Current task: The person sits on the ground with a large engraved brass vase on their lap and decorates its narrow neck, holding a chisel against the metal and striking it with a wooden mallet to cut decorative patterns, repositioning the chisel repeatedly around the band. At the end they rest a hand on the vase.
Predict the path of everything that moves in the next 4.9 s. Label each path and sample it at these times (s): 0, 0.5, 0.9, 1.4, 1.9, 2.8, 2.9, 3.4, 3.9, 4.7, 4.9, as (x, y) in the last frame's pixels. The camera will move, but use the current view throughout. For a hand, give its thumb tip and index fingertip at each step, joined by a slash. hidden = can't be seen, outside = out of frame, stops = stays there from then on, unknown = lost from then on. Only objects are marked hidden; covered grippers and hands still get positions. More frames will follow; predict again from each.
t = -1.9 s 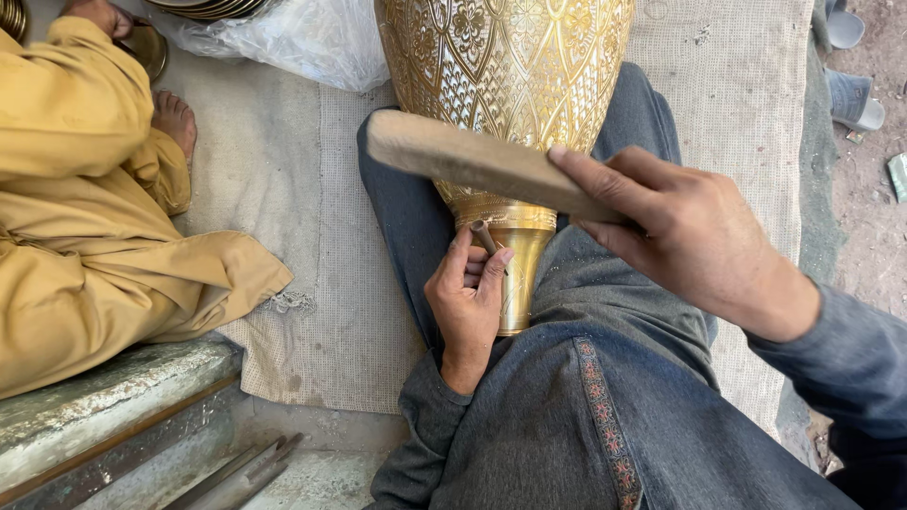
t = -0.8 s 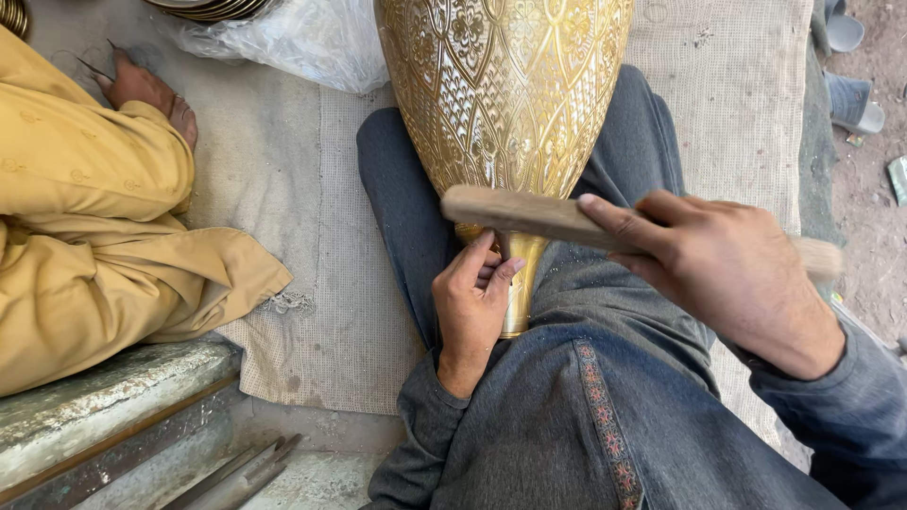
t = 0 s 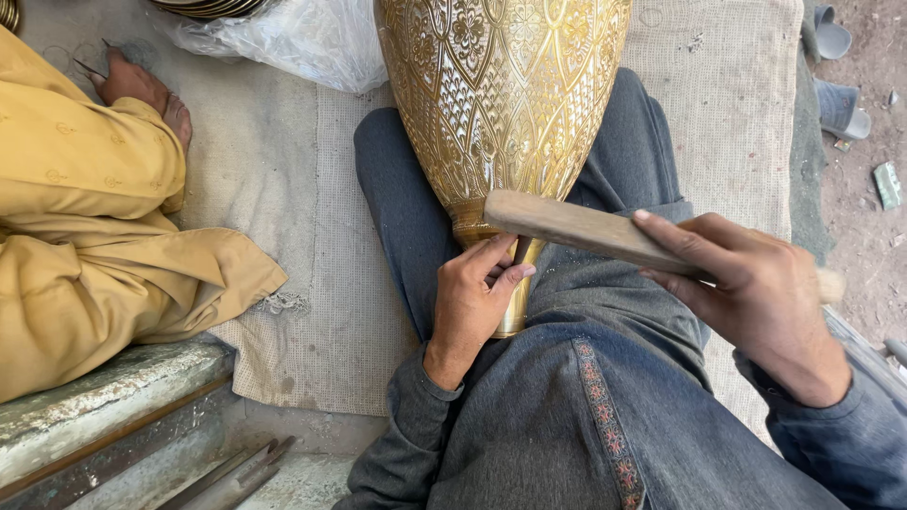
wooden mallet stick: (659, 248) (654, 249) (674, 217) (715, 194) (711, 198) (702, 186) (686, 232) (688, 222) (677, 235) (678, 237) (698, 236)
small metal chisel: (520, 254) (512, 230) (535, 236) (543, 235) (535, 235) (527, 241) (526, 243) (499, 236) (520, 244) (517, 252) (515, 252)
left hand: (532, 268)/(518, 226) (519, 245)/(514, 201) (537, 256)/(544, 210) (543, 257)/(550, 210) (539, 257)/(543, 211) (533, 263)/(537, 216) (531, 264)/(534, 216) (513, 253)/(509, 213) (527, 266)/(528, 215) (524, 270)/(522, 222) (522, 270)/(520, 222)
right hand: (640, 281)/(636, 209) (646, 274)/(660, 199) (652, 267)/(671, 193) (675, 258)/(689, 194) (676, 257)/(691, 199) (669, 257)/(678, 186) (670, 262)/(670, 196) (678, 268)/(681, 185) (680, 272)/(669, 196) (659, 270)/(645, 194) (668, 273)/(644, 208)

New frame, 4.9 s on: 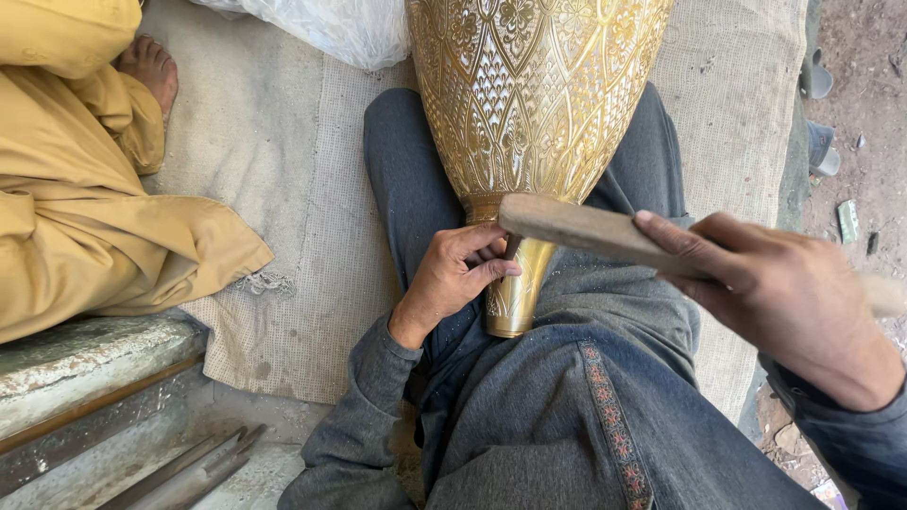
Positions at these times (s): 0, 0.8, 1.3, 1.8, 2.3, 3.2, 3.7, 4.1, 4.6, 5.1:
wooden mallet stick: (694, 254) (682, 242) (679, 232) (624, 200) (622, 190) (565, 179) (581, 204) (596, 205) (600, 205) (628, 213)
small metal chisel: (510, 252) (500, 253) (489, 258) (483, 249) (477, 249) (482, 248) (484, 249) (488, 251) (494, 252) (497, 254)
left hand: (516, 270)/(519, 222) (511, 270)/(509, 233) (498, 264)/(488, 236) (497, 251)/(474, 222) (495, 251)/(475, 227) (499, 252)/(473, 219) (504, 257)/(480, 225) (507, 260)/(481, 223) (511, 264)/(489, 227) (511, 268)/(493, 228)
right hand: (661, 287)/(645, 221) (636, 270)/(614, 201) (631, 266)/(603, 194) (618, 232)/(600, 162) (570, 221)/(529, 172) (565, 217)/(528, 162) (572, 234)/(543, 186) (589, 250)/(562, 197) (599, 259)/(579, 196) (628, 277)/(619, 200)

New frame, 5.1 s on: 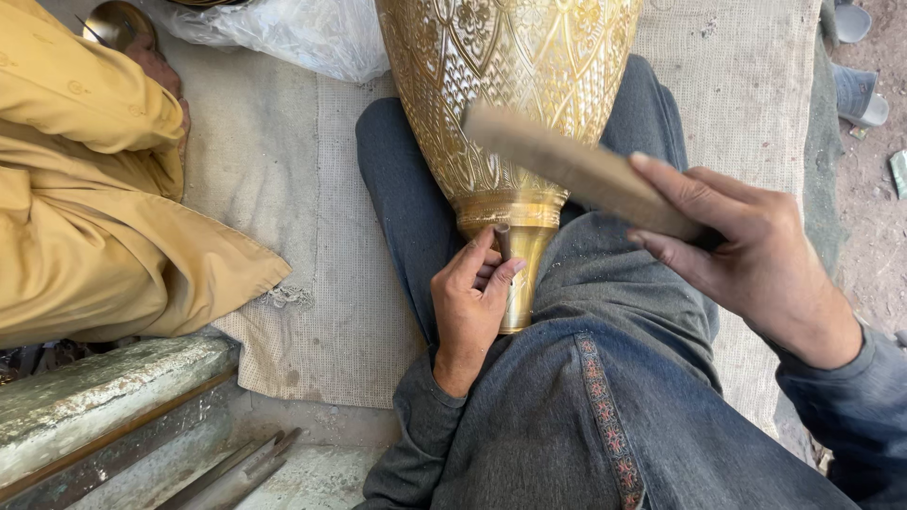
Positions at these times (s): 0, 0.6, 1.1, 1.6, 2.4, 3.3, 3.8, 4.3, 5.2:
wooden mallet stick: (631, 195) (699, 258) (662, 240) (696, 208) (683, 235) (683, 205) (686, 226) (686, 223) (696, 148)
small metal chisel: (506, 248) (523, 250) (527, 240) (538, 236) (529, 244) (520, 247) (517, 251) (502, 254) (443, 244)
left hand: (521, 260)/(499, 222) (529, 263)/(520, 221) (530, 259)/(537, 215) (543, 259)/(544, 210) (537, 265)/(537, 219) (528, 268)/(529, 221) (525, 269)/(524, 225) (516, 268)/(506, 231) (454, 244)/(442, 224)
right hand: (638, 261)/(619, 183) (682, 295)/(679, 214) (641, 275)/(660, 196) (670, 261)/(678, 201) (671, 262)/(668, 198) (672, 253)/(674, 182) (668, 250)/(646, 189) (657, 247)/(629, 189) (669, 194)/(713, 123)

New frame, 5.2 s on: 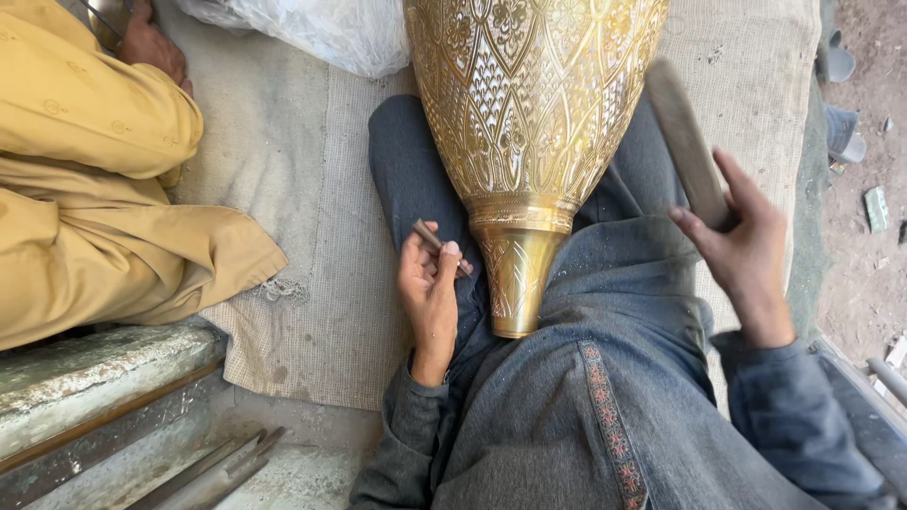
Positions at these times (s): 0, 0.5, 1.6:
wooden mallet stick: (697, 170) (689, 221) (700, 187)
small metal chisel: (441, 246) (453, 243) (341, 309)
left hand: (453, 247)/(441, 226) (464, 246)/(466, 252) (336, 289)/(322, 286)
right hand: (667, 213)/(713, 147) (670, 216)/(689, 179) outside

